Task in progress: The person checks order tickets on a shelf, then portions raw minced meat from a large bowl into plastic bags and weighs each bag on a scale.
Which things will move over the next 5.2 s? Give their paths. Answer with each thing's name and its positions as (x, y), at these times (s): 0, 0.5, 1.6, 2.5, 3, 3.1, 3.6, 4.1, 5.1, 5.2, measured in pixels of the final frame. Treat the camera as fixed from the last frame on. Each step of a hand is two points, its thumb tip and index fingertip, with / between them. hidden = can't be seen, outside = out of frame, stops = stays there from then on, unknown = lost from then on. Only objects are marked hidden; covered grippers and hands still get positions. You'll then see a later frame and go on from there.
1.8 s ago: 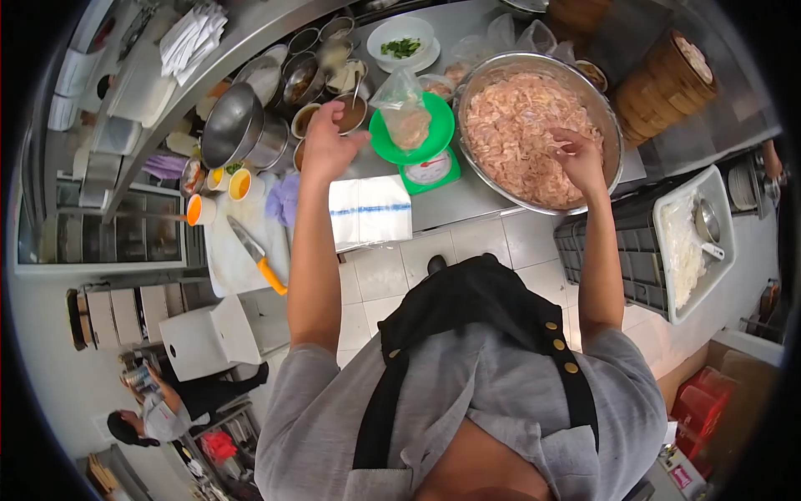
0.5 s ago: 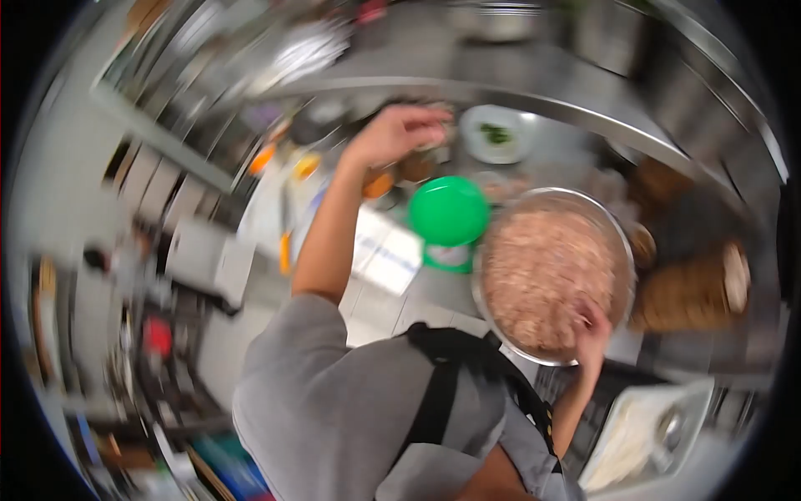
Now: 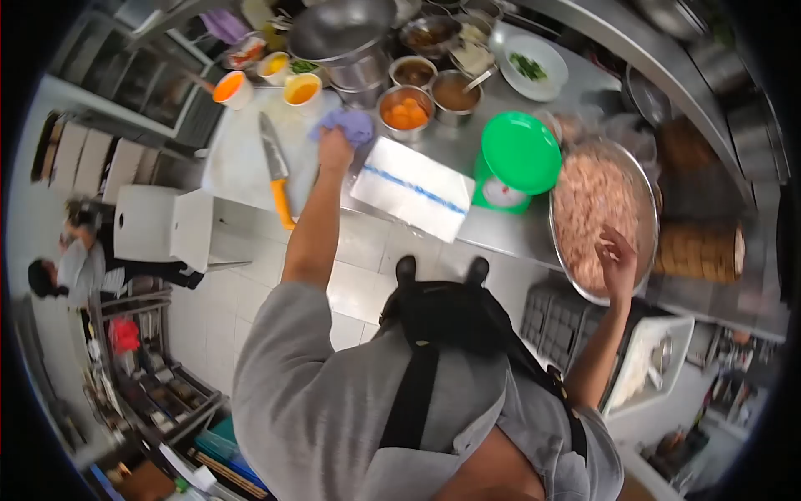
clear plastic bag: hidden hidden (427, 180) (348, 148) (367, 158) (363, 162) (467, 196) (515, 218) (636, 201) (635, 191)
left hand: (351, 139)/(350, 130) (446, 196)/(446, 194) (414, 165)/(428, 162) (329, 148)/(333, 140) (334, 138)/(333, 127) (318, 145)/(311, 139) (458, 213)/(454, 220) (481, 211)/(501, 208) (634, 181)/(647, 183) (619, 167)/(633, 163)
right hand: (601, 245)/(607, 226) (598, 269)/(607, 251) (599, 253)/(604, 235) (595, 254)/(598, 236) (593, 236)/(597, 221) (598, 235)/(603, 219) (488, 211)/(519, 173) (550, 241)/(541, 203) (649, 201)/(661, 183) (655, 205)/(667, 190)

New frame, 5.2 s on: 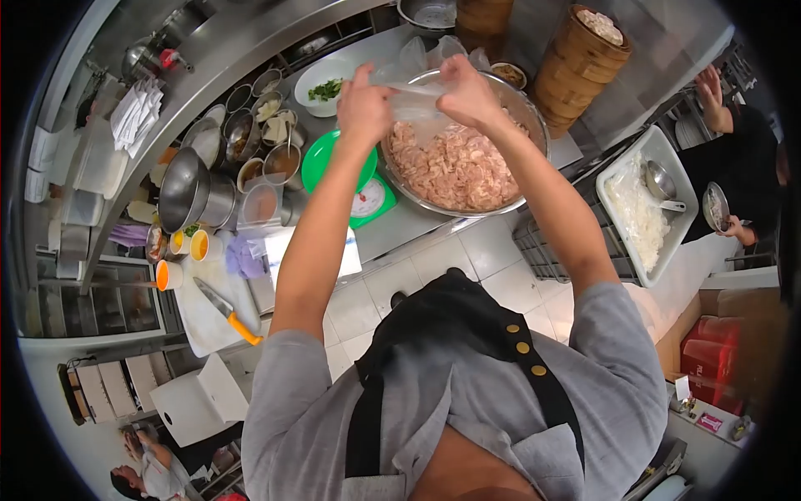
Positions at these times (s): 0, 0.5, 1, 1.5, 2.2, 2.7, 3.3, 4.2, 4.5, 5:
clear plastic bag: (417, 103) (328, 157) (335, 141) (336, 141) (327, 151) (326, 144) (327, 149) (340, 136) (352, 124) (341, 139)
handful of raw minced meat: hidden hidden hidden hidden hidden hidden hidden (465, 105) (403, 59) (330, 124)
left hand: (386, 103)/(395, 86) (313, 149)/(322, 133) (313, 150)/(317, 126) (315, 148)/(318, 126) (302, 158)/(312, 139) (305, 155)/(307, 131) (309, 155)/(307, 137) (336, 148)/(319, 123) (351, 135)/(330, 102) (339, 134)/(316, 117)
right hand: (442, 92)/(446, 67) (465, 185)/(455, 168) (450, 155)/(444, 137) (463, 116)/(458, 105) (491, 141)/(479, 125) (464, 118)/(452, 106) (480, 121)/(472, 112) (454, 92)/(449, 91) (402, 38)/(389, 36) (314, 102)/(304, 105)

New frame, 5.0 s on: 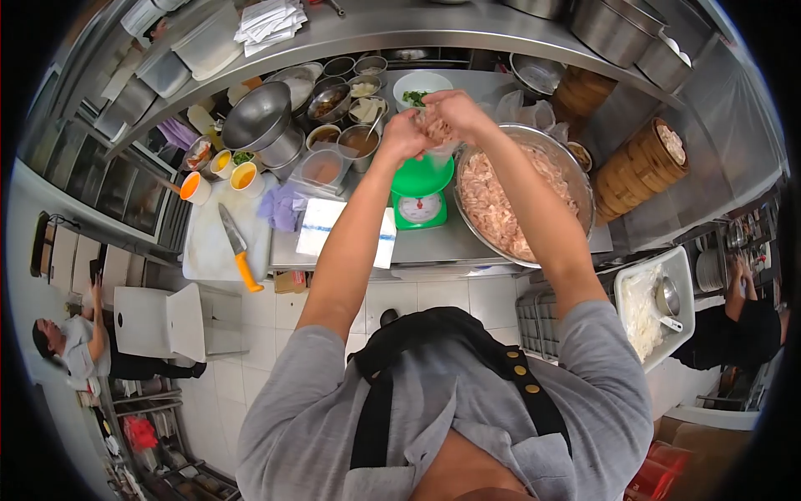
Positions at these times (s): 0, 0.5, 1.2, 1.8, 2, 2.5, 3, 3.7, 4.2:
clear plastic bag: (438, 144) (436, 154) (435, 151) (432, 151) (432, 153) (427, 152) stops
handful of raw minced meat: (437, 127) (430, 170) (430, 170) (430, 169) (430, 169) (420, 170) stops
left hand: (440, 139)/(424, 115) (444, 151)/(436, 119) (441, 149)/(432, 117) (427, 143)/(428, 128) (427, 148)/(433, 132) (418, 143)/(423, 122) (420, 142)/(424, 120) (421, 143)/(426, 121) (388, 138)/(395, 112)
right hand: (434, 102)/(422, 100) (446, 121)/(434, 116) (458, 114)/(455, 114) (490, 185)/(488, 171) (502, 177)/(500, 169) (498, 172)/(495, 167) (459, 106)/(456, 104) (481, 156)/(476, 150) (493, 178)/(486, 173)

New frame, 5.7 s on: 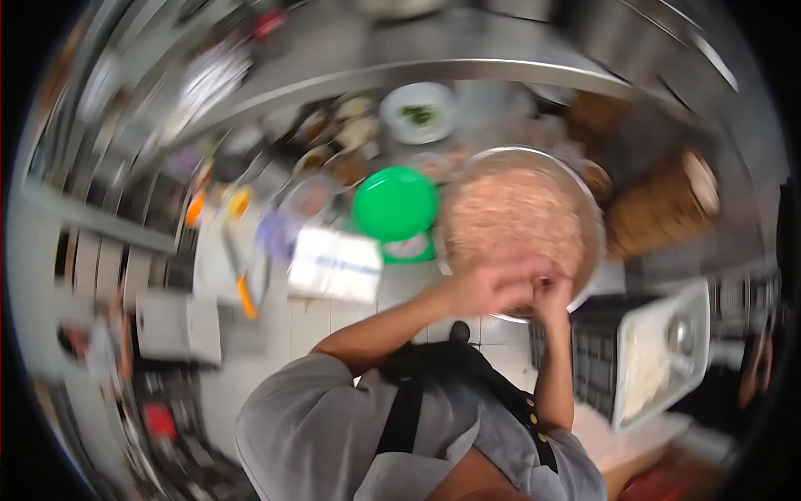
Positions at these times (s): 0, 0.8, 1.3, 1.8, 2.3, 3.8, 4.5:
clear plastic bag: (308, 199) (308, 199) (324, 195) (322, 194) (285, 242) (391, 299) (405, 298)
left hand: (525, 277)/(541, 259) (276, 216)/(274, 214) (317, 175)/(323, 160) (314, 172)/(321, 158) (258, 261)/(258, 261) (378, 294)/(375, 286) (372, 286)/(377, 286)
right hand: (536, 276)/(534, 266) (520, 263)/(522, 246) (521, 279)/(524, 256) (516, 260)/(515, 235) (516, 246)/(519, 219) (381, 301)/(400, 256) (419, 310)/(416, 291)

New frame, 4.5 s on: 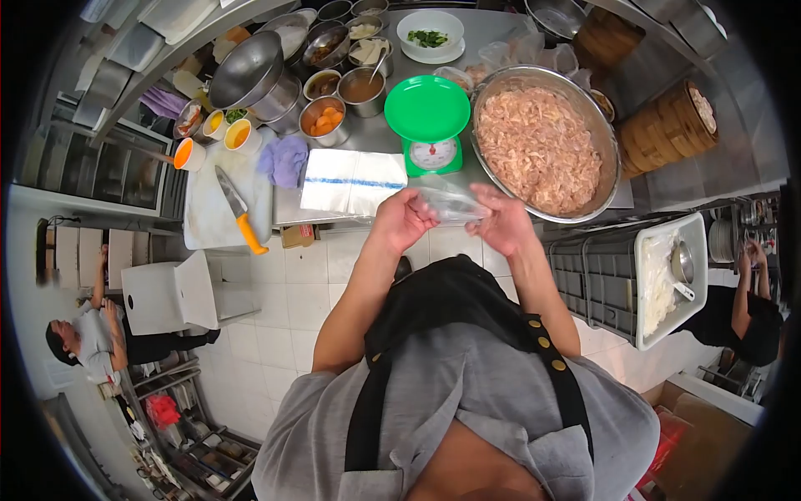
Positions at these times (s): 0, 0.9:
clear plastic bag: (448, 202) (441, 91)
left hand: (414, 189)/(420, 188) (411, 75)/(427, 69)
right hand: (479, 202)/(470, 185) (534, 189)/(536, 158)

